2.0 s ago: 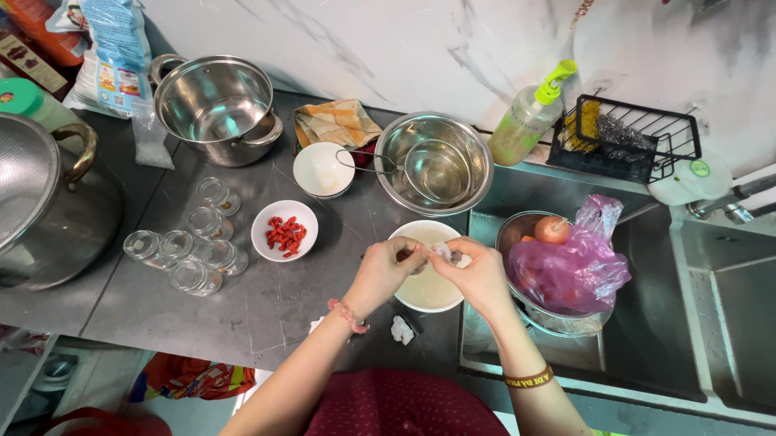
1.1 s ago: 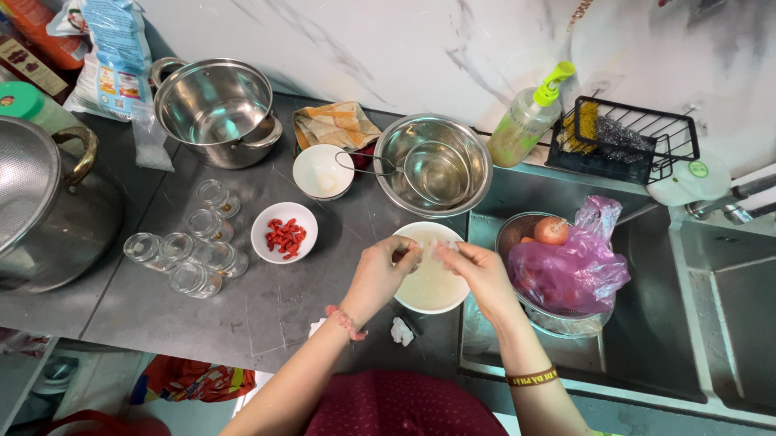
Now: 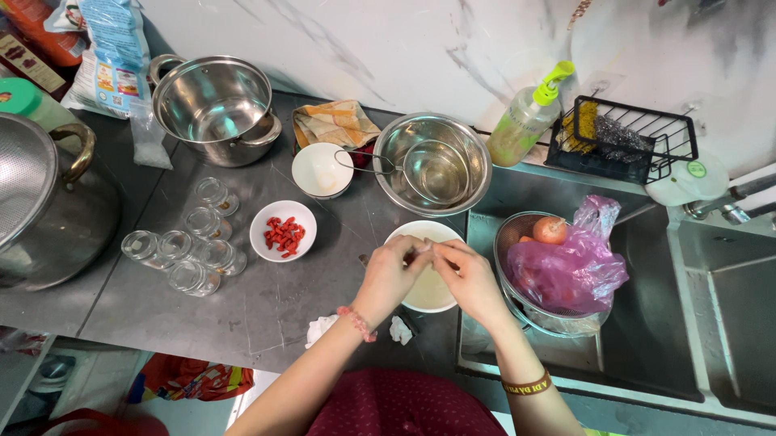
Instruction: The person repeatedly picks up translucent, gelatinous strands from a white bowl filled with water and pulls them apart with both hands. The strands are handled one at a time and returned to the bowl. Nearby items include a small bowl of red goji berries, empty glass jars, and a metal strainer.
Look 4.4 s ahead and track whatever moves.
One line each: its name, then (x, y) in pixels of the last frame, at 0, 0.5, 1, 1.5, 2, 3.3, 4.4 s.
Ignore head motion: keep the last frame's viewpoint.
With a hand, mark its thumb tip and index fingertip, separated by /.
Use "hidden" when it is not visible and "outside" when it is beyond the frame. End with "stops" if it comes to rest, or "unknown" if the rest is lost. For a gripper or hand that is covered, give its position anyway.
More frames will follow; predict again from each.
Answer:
left hand: (433, 254)/(424, 253) (418, 287)/(419, 281) (415, 291)/(417, 288) (380, 260)/(379, 252) (391, 259)/(389, 250) (423, 258)/(419, 252) (423, 261)/(417, 256)
right hand: (436, 259)/(427, 248) (426, 264)/(419, 255) (406, 260)/(394, 247) (404, 274)/(405, 261) (401, 272)/(405, 264) (428, 251)/(429, 241) (428, 257)/(430, 255)

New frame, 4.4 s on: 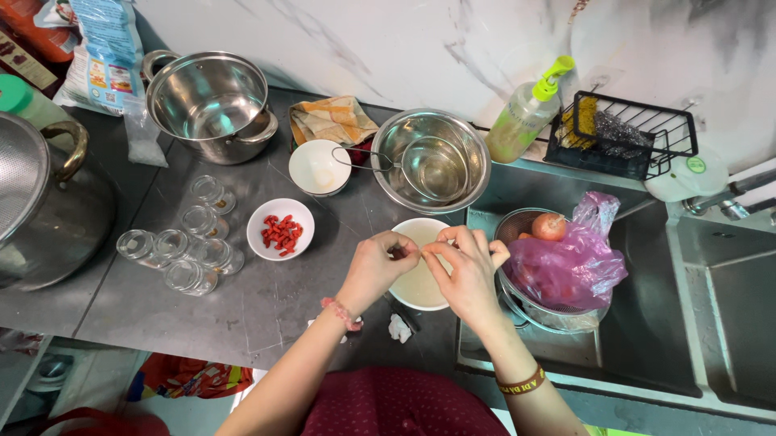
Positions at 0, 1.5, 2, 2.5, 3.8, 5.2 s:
right hand: (425, 254)/(428, 253) (433, 270)/(427, 253) (448, 247)/(438, 245) (445, 245)/(442, 239) (430, 264)/(431, 252) (439, 253)/(441, 250)

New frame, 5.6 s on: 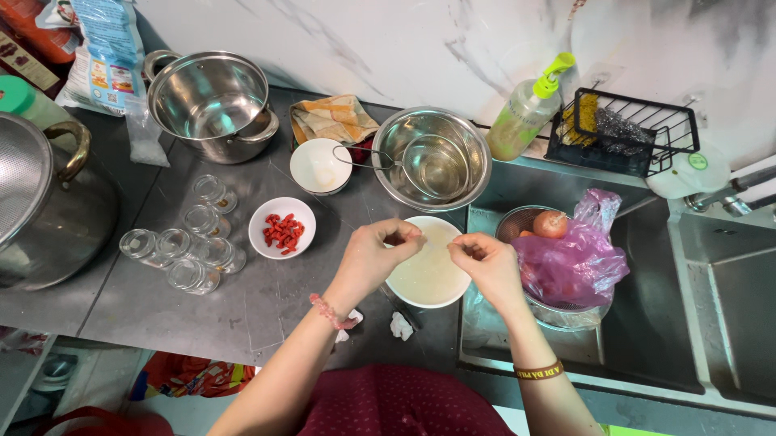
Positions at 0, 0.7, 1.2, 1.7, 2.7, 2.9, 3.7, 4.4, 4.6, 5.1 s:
left hand: (420, 243)/(422, 238) (441, 231)/(441, 222) (420, 267)/(419, 269) (420, 265)/(423, 271) (416, 255)/(421, 240) (430, 265)/(431, 244) (420, 262)/(428, 243) (421, 247)/(429, 231) (438, 282)/(433, 257) (420, 257)/(428, 253)
right hand: (449, 249)/(451, 245) (434, 268)/(435, 263) (437, 269)/(424, 253) (443, 275)/(426, 250) (462, 248)/(456, 240) (457, 247)/(452, 238) (440, 258)/(434, 252) (441, 253)/(436, 252) (433, 273)/(427, 256) (437, 255)/(433, 247)

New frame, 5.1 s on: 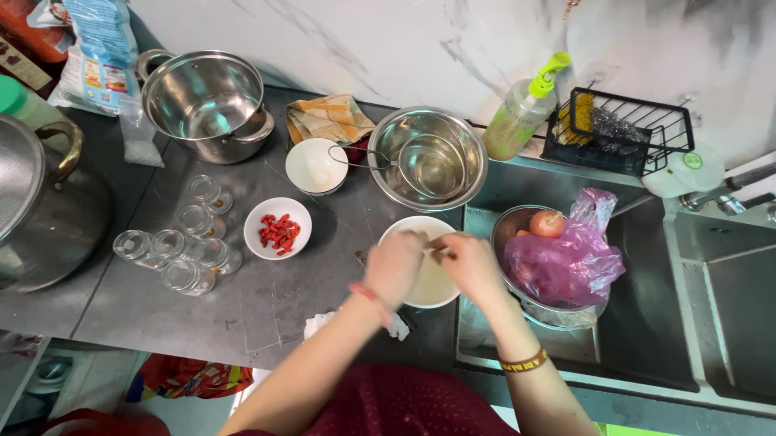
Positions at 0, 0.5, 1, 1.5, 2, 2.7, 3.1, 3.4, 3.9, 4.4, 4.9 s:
left hand: (417, 256)/(425, 252) (416, 238)/(413, 232) (429, 257)/(423, 248) (429, 257)/(425, 241) (423, 257)/(410, 243) (414, 271)/(418, 271) (411, 256)/(416, 256) (412, 263)/(414, 259) (418, 246)/(418, 245) (412, 260)/(410, 256) (428, 253)/(424, 257)
right hand: (434, 254)/(430, 246) (397, 261)/(403, 255) (434, 247)/(434, 235) (431, 252)/(435, 237) (429, 256)/(435, 242) (436, 261)/(423, 252) (426, 262)/(420, 240) (422, 283)/(416, 249) (484, 215)/(440, 220) (428, 262)/(432, 261) (451, 248)/(451, 247)

